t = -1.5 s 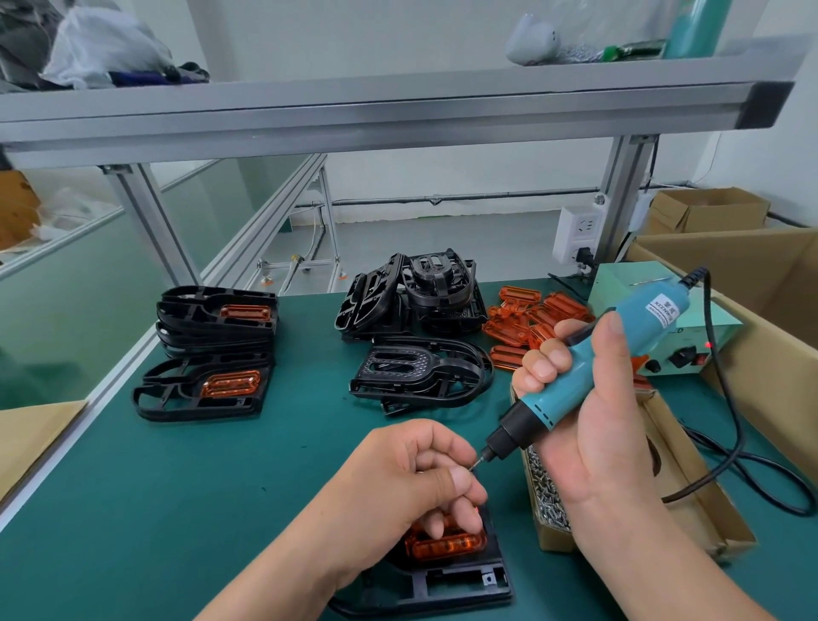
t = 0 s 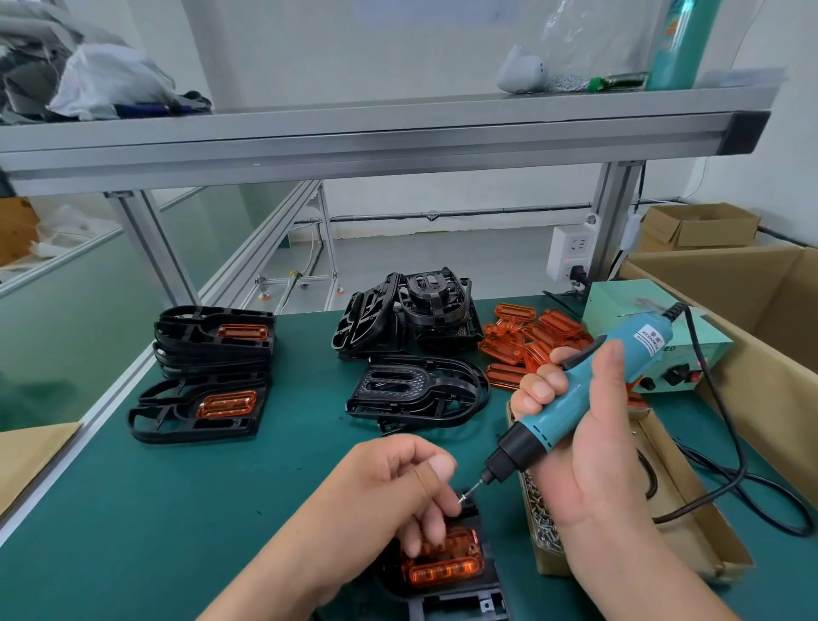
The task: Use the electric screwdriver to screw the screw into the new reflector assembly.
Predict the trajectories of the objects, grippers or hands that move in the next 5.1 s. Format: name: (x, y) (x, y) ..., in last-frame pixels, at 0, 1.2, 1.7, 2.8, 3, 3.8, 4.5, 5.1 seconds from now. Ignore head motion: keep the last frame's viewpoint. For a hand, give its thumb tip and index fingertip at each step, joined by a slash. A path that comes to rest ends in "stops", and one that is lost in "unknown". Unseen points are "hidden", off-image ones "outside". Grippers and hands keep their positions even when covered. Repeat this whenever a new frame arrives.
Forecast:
teal electric screwdriver: (578, 394) (550, 389) (541, 386) (497, 412) (500, 405) (505, 416) (578, 363) (563, 390)
small silver screw: (463, 498) (475, 544) (473, 546) hidden hidden hidden (473, 555) (473, 555)
left hand: (448, 460)/(455, 475) (445, 532)/(418, 483) (446, 529)/(413, 492) (438, 525)/(417, 481) (438, 525)/(421, 482) (437, 528)/(422, 491) (438, 526)/(412, 498) (398, 459)/(424, 444)
right hand: (610, 340)/(556, 357) (533, 352)/(512, 374) (516, 376)/(484, 385) (438, 447)/(431, 438) (437, 441)/(437, 445) (447, 453)/(427, 438) (551, 344)/(520, 359) (554, 342)/(526, 366)

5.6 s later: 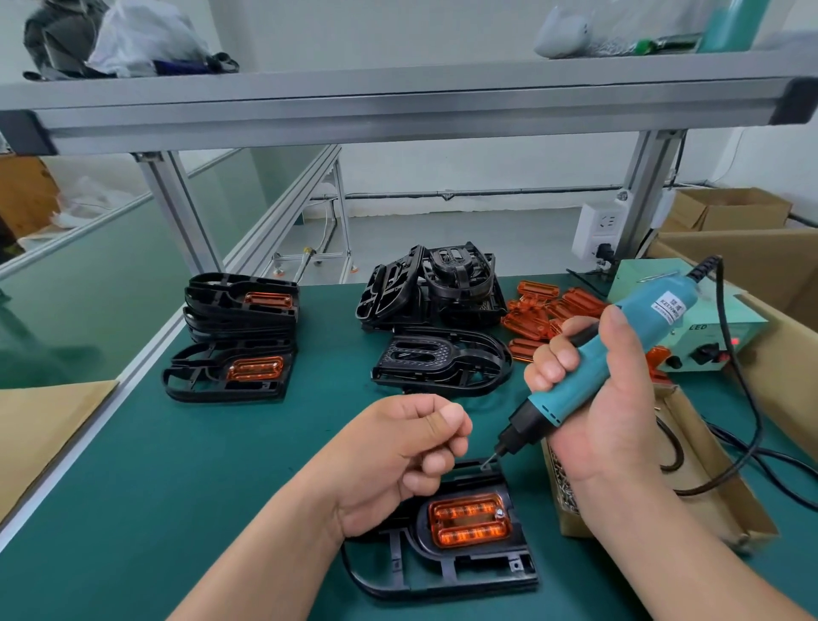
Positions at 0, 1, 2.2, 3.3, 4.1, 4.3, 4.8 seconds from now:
teal electric screwdriver: (601, 359) (622, 354) (615, 355) (604, 358) (597, 366) (589, 364) (542, 365)
small silver screw: (433, 447) (482, 454) (486, 464) (488, 472) (479, 472) (471, 480) (449, 506)
left hand: (461, 417)/(467, 436) (472, 458)/(486, 447) (473, 465)/(495, 451) (475, 470)/(492, 443) (467, 451)/(486, 441) (434, 421)/(441, 434) (429, 489)/(420, 463)
right hand: (598, 310)/(568, 333) (640, 296)/(595, 318) (634, 300)/(588, 325) (618, 300)/(574, 326) (614, 311)/(565, 334) (599, 311)/(555, 337) (530, 327)/(496, 353)

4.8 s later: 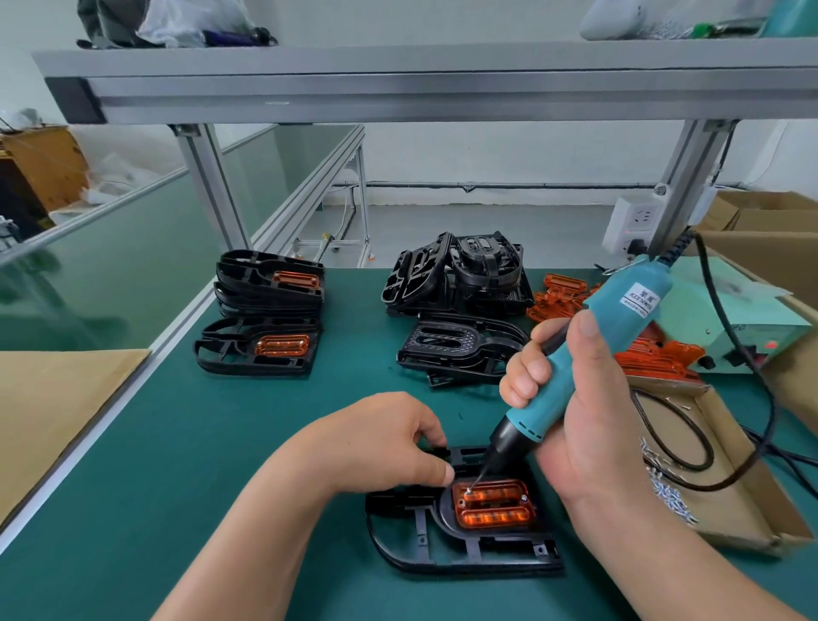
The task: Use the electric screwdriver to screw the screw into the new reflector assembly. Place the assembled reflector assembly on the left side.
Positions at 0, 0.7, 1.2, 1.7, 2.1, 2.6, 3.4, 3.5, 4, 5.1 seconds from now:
teal electric screwdriver: (582, 352) (544, 353) (461, 360) (469, 357) (470, 362) (489, 372) (511, 344) (561, 320) (666, 336) (649, 344)
black base with orange reflector: (467, 512) (466, 513) (464, 516) (464, 516) (465, 516) (465, 516) (465, 525) (465, 520) (427, 490) (258, 341)
small silver screw: (524, 499) (524, 499) (524, 499) (524, 499) (524, 499) (524, 499) (524, 499) (524, 499) (486, 478) hidden
small silver screw: (470, 489) (463, 496) (462, 500) (462, 501) (461, 502) (462, 503) (462, 509) (462, 509) (423, 481) hidden
left hand: (454, 471)/(444, 446) (456, 472)/(443, 459) (438, 466)/(432, 458) (442, 470)/(442, 465) (436, 463)/(438, 451) (444, 463)/(439, 455) (455, 475)/(431, 464) (454, 475)/(435, 462) (418, 442)/(418, 438) (242, 309)/(252, 307)
right hand: (573, 312)/(533, 338) (505, 344)/(475, 357) (408, 377)/(408, 395) (412, 375)/(414, 395) (405, 387)/(436, 422) (433, 393)/(417, 392) (452, 346)/(438, 374) (514, 314)/(481, 327) (677, 286)/(637, 307) (649, 291)/(618, 313)

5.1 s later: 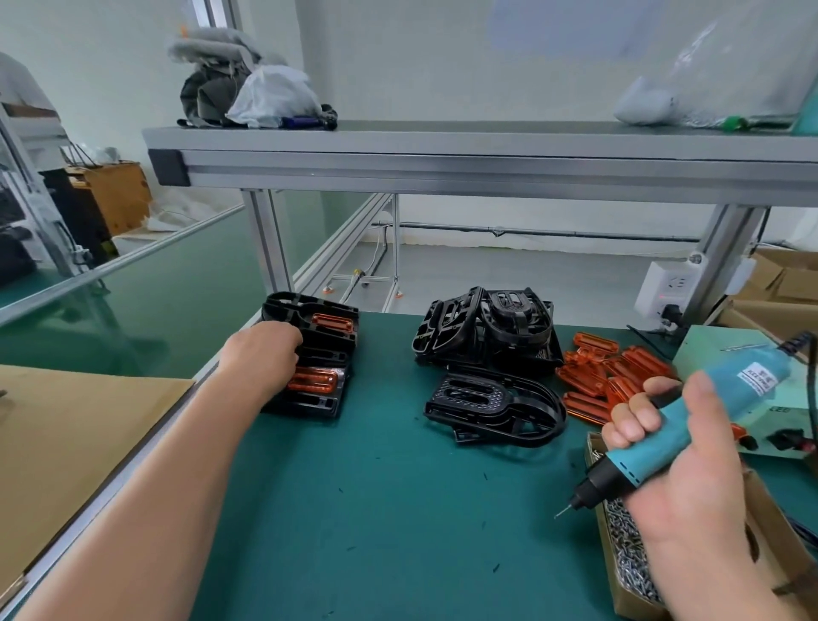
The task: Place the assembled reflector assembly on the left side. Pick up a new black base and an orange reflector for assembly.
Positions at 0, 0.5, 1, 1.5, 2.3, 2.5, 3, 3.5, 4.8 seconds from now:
teal electric screwdriver: (684, 425) (681, 424) (685, 426) (694, 425) (696, 428) (696, 427) (695, 429) (751, 425) (756, 436)
black plastic base: (493, 401) (493, 401) (497, 402) (486, 375) (494, 531) (492, 530) (497, 538) (503, 570) (503, 570)
left hand: (282, 350)/(291, 348) (355, 369)/(358, 375) (517, 442)/(516, 440) (481, 413)/(462, 419) (444, 508)/(406, 568) (435, 460)/(412, 486) (485, 489)/(464, 453) (485, 456)/(480, 465) (621, 405)/(614, 395)
right hand: (684, 371)/(651, 390) (684, 371)/(650, 389) (689, 371)/(653, 390) (694, 369)/(657, 389) (703, 373)/(667, 392) (705, 373)/(670, 393) (702, 374)/(666, 393) (771, 373)/(729, 389) (774, 383)/(737, 397)

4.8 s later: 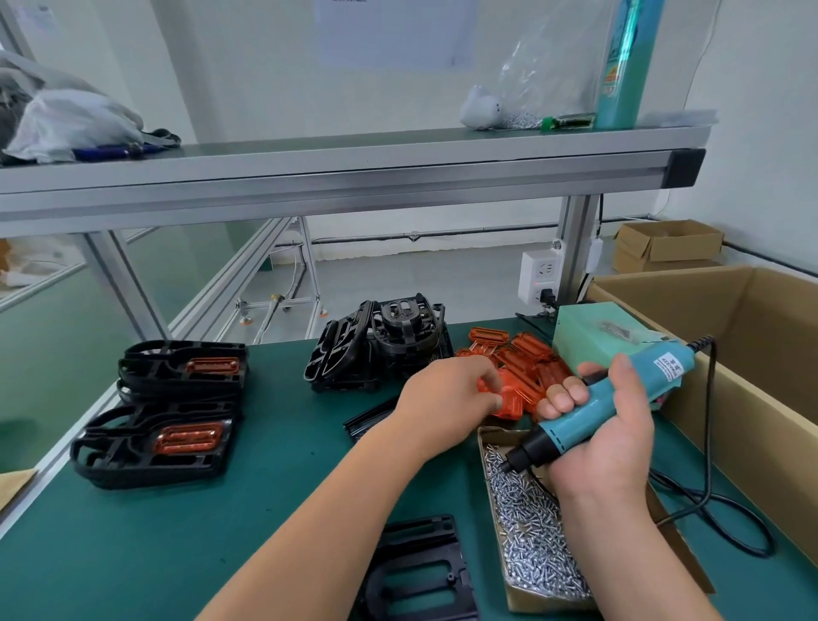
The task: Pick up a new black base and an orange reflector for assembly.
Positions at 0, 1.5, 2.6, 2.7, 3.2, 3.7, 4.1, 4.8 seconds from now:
teal electric screwdriver: (603, 406) (579, 406) stops
orange reflector: (502, 392) (355, 525) (403, 586) (423, 583) (422, 578) (429, 585) stops
left hand: (501, 398)/(494, 389) (337, 494)/(360, 493) (417, 521)/(433, 525) (435, 523)/(451, 525) (407, 521)/(420, 525) (427, 594)/(428, 541) (421, 584)/(424, 544) (417, 572)/(417, 546)
right hand: (610, 354)/(584, 373) (579, 358)/(556, 378) stops

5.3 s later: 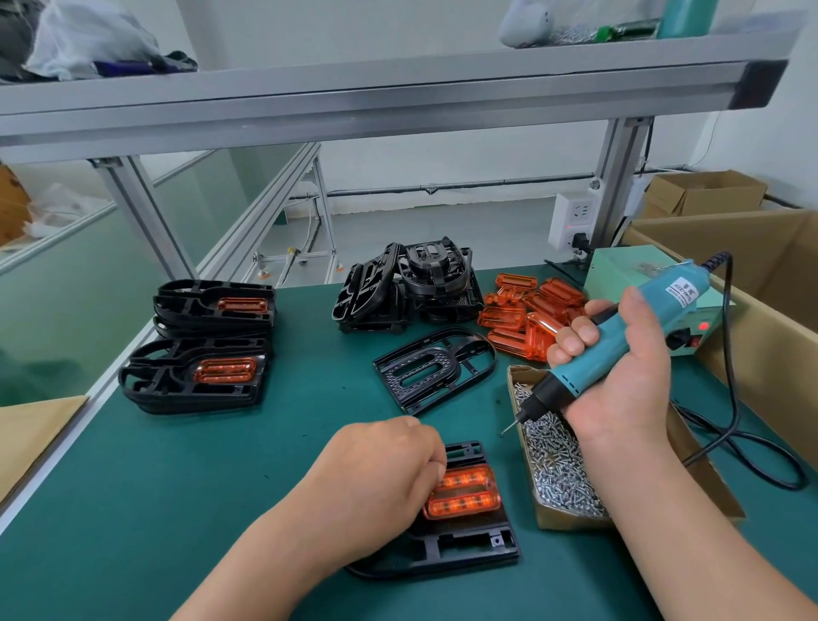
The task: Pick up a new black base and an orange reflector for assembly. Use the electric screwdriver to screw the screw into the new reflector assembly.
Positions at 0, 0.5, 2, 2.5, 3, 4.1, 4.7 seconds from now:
teal electric screwdriver: (613, 339) (612, 340) (610, 338) (607, 336) (621, 333) (600, 343) (585, 343)
small silver screw: hidden hidden (388, 405) (424, 427) (465, 451) (470, 455) (472, 456)
left hand: (438, 452)/(436, 464) (426, 452)/(421, 465) (389, 392)/(408, 376) (445, 416)/(442, 426) (456, 460)/(466, 451) (461, 463)/(470, 449) (476, 461)/(471, 441)
right hand: (618, 292)/(590, 313) (615, 291)/(589, 313) (616, 291)/(588, 312) (611, 288)/(579, 309) (641, 280)/(595, 299) (616, 286)/(572, 309) (603, 288)/(559, 310)

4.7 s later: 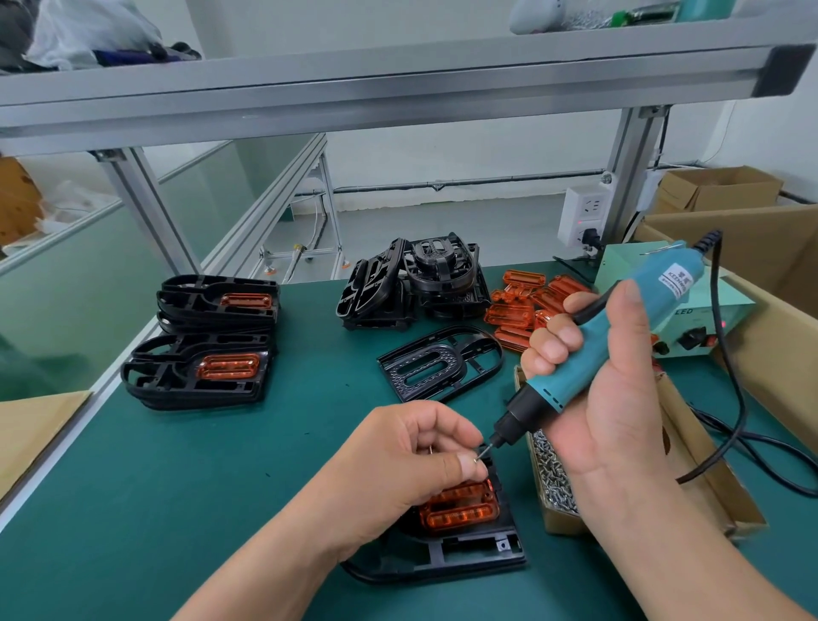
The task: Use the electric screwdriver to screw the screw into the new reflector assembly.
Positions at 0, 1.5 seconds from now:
teal electric screwdriver: (597, 342) (560, 342)
small silver screw: (478, 458) (484, 496)
left hand: (482, 464)/(477, 442) (460, 473)/(434, 437)
right hand: (616, 284)/(570, 307) (537, 309)/(513, 334)

